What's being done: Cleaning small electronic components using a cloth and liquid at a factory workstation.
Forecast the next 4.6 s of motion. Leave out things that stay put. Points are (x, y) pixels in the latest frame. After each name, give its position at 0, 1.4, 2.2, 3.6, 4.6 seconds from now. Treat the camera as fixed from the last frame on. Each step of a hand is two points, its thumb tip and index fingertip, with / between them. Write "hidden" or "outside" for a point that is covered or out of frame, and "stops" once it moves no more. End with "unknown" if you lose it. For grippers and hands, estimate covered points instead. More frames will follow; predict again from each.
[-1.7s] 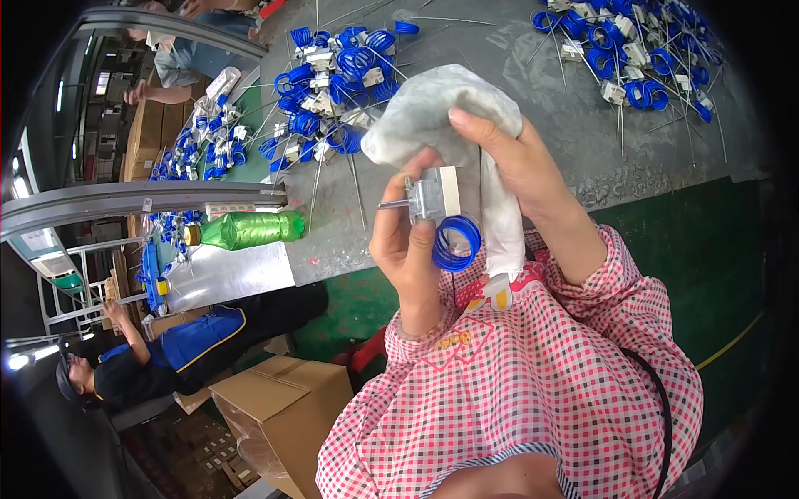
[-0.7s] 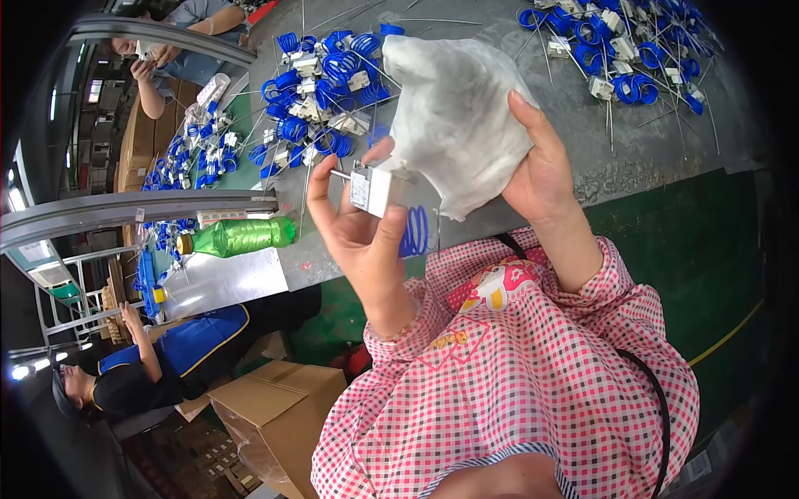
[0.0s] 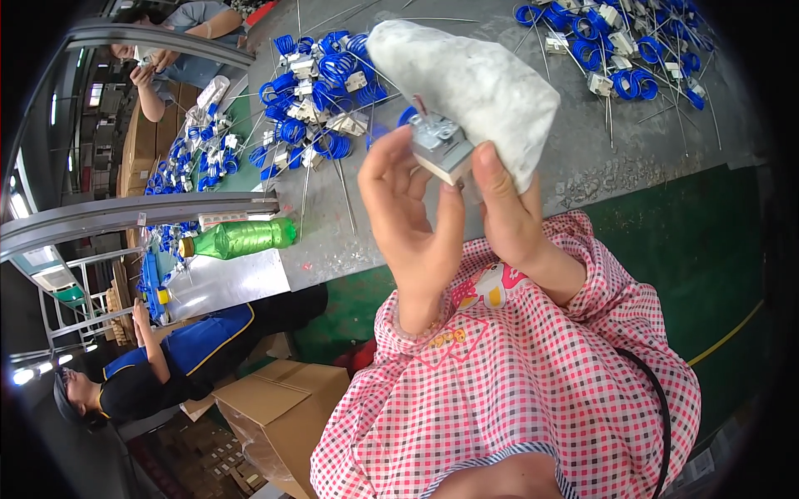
white cleaning cloth: (474, 90) (525, 98) (510, 141) (479, 134) (486, 126)
thermostat with blue coil: (439, 147) (360, 166) (418, 144) (441, 194) (447, 189)
left hand: (456, 185)/(394, 130) (357, 201)/(339, 152) (448, 161)/(383, 128) (430, 202)/(412, 177) (446, 203)/(422, 176)
right hand: (495, 146)/(466, 100) (506, 145)/(509, 90) (490, 185)/(503, 130) (462, 178)/(462, 143) (475, 156)/(470, 135)

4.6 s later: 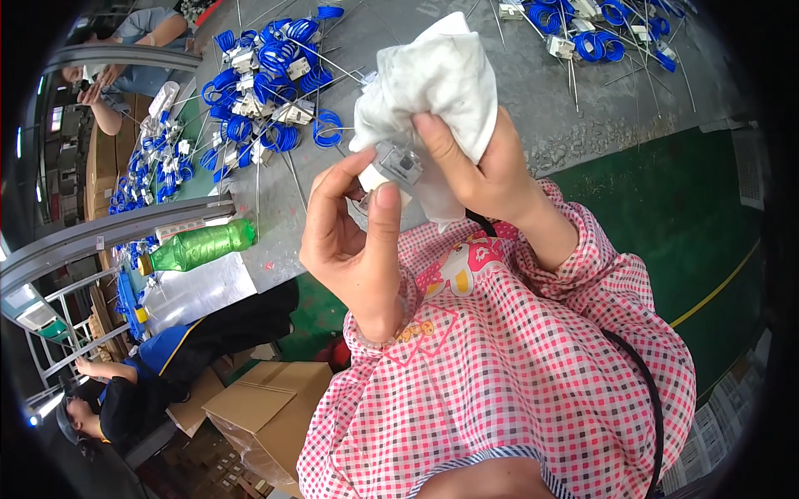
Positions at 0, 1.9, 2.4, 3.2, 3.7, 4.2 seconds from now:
white cleaning cloth: (431, 95) (438, 125) (409, 109) (447, 93) (520, 81) (644, 121)
thermostat with blue coil: (392, 170) (382, 181) (375, 168) (385, 164) (220, 114) (192, 70)
left hand: (392, 185)/(363, 158) (364, 201)/(355, 153) (361, 187)/(347, 148) (373, 171)/(360, 145) (208, 126)/(195, 114) (218, 56)/(191, 57)
right hand: (421, 129)/(413, 107) (460, 84)/(430, 57) (407, 154)/(404, 108) (422, 135)/(422, 90) (578, 62)/(537, 35) (703, 156)/(695, 124)

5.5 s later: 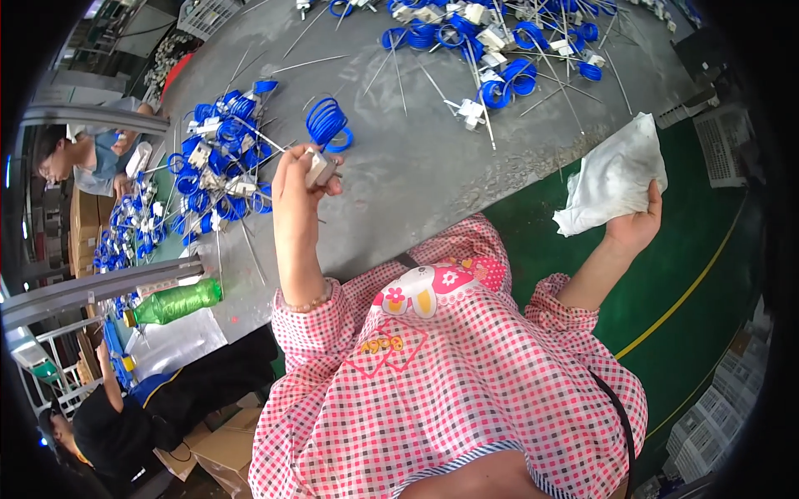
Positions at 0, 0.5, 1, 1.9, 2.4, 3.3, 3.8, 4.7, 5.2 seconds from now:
white cleaning cloth: (614, 175) (417, 173) (305, 213) (282, 227) (285, 221) (349, 169) (296, 260) (316, 243) (382, 184)
thermostat with blue coil: (318, 166) (274, 226) (296, 255) (288, 297) (305, 281) (286, 268) (254, 308) (252, 284) (287, 261)
left hand: (310, 158)/(320, 147) (255, 244)/(253, 195) (317, 244)/(273, 238) (311, 260)/(269, 251) (331, 269)/(273, 260) (301, 270)/(261, 262) (303, 273)/(263, 251) (295, 277)/(286, 235) (276, 278)/(270, 234)
right hand: (652, 185)/(644, 161) (459, 159)/(440, 128) (319, 273)/(303, 228) (289, 277)/(282, 240) (293, 256)/(293, 242) (368, 156)/(357, 126) (329, 325)/(307, 252) (329, 282)/(304, 236) (409, 190)/(406, 143)

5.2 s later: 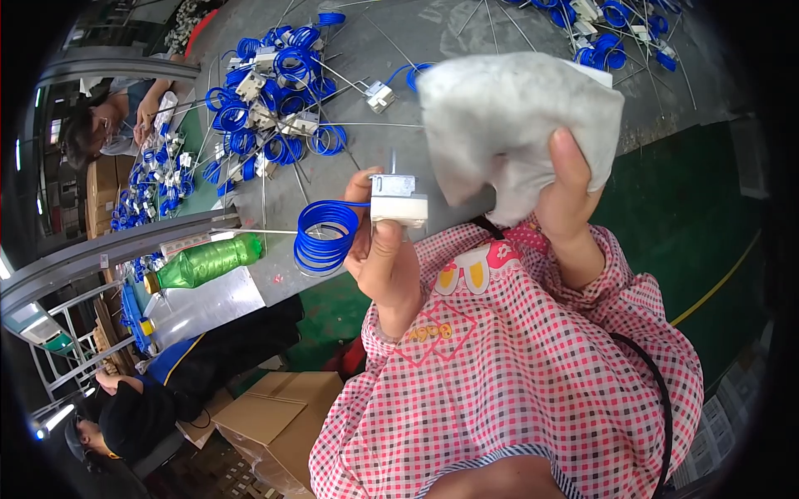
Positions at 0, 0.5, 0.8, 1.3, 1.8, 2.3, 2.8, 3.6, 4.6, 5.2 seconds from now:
white cleaning cloth: (514, 125) (459, 185) (522, 138) (576, 112) (533, 109) (454, 156) (489, 137) (442, 199) (468, 153) (476, 144)
thermostat with blue coil: (395, 203) (338, 223) (384, 180) (394, 193) (457, 207) (438, 212) (420, 204) (426, 266) (444, 231) (446, 236)
left hand: (378, 226)/(360, 171) (384, 217)/(360, 170) (404, 183)/(366, 150) (398, 210)/(395, 162) (461, 228)/(446, 170) (417, 213)/(431, 174) (415, 217)/(405, 163) (375, 198)/(400, 157) (439, 234)/(421, 216) (451, 231)/(428, 229)
right hand: (553, 137)/(539, 87) (461, 230)/(452, 182) (552, 130)/(551, 100) (630, 91)/(610, 70) (576, 91)/(555, 64) (463, 203)/(455, 167) (526, 144)/(507, 117) (475, 250)/(462, 195) (465, 204)/(451, 173) (469, 186)/(456, 133)

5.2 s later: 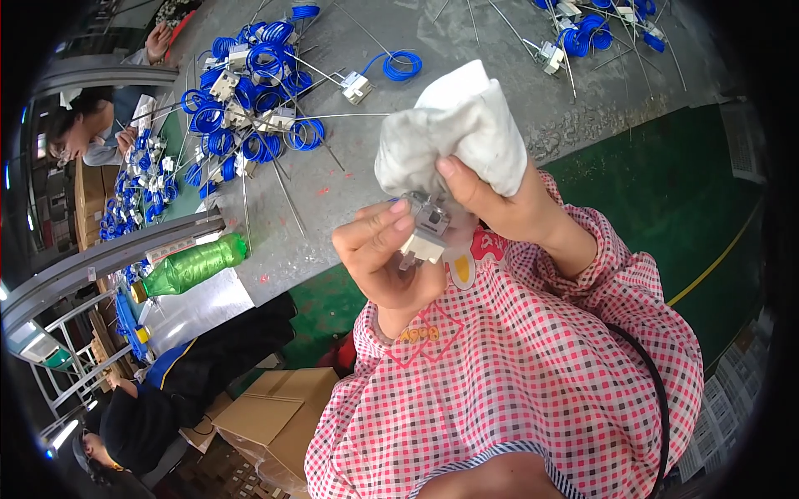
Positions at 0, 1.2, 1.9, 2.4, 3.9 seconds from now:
white cleaning cloth: (452, 131) outside outside outside (616, 41)
thermostat with blue coil: (426, 230) (123, 240) hidden hidden hidden
left hand: (432, 223)/(404, 223) (129, 196)/(105, 252) (194, 123)/(179, 94) (165, 69)/(163, 35) outside
right hand: (446, 175)/(431, 121) outside outside (626, 5)/outside (668, 58)/(641, 24)

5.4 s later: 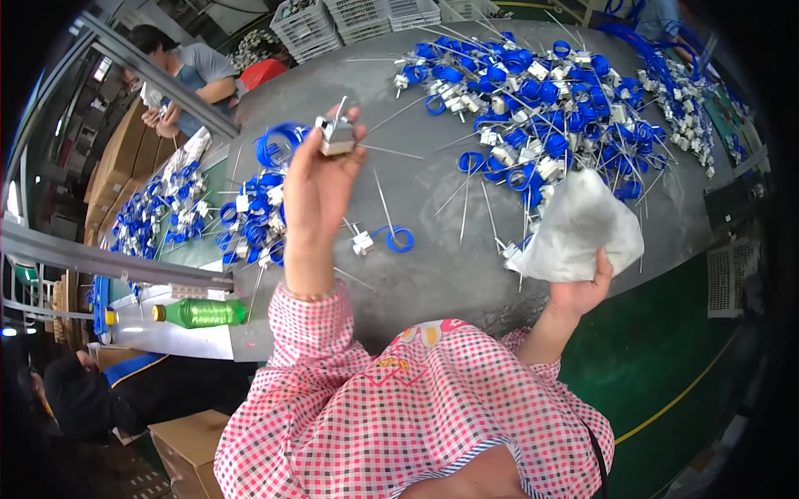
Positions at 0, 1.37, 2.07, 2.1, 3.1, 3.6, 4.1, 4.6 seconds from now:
white cleaning cloth: (581, 231) (344, 332) (395, 297) (405, 292) (459, 275) (397, 292) (388, 301) (432, 272)
thermostat with blue coil: (335, 135) (311, 354) (284, 318) (287, 320) (339, 296) (369, 304) (378, 324) (369, 307)
left hand: (316, 127)/(346, 111) (343, 350)/(306, 320) (281, 339)/(282, 292) (281, 341)/(283, 294) (349, 308)/(324, 268) (370, 317)/(358, 283) (366, 310)/(343, 282) (374, 318)/(356, 286)
right hand: (602, 253)/(599, 218) (337, 369)/(322, 334) (403, 331)/(412, 274) (410, 321)/(423, 265) (509, 274)/(490, 245) (395, 318)/(385, 297) (391, 328)/(382, 309) (439, 292)/(437, 252)

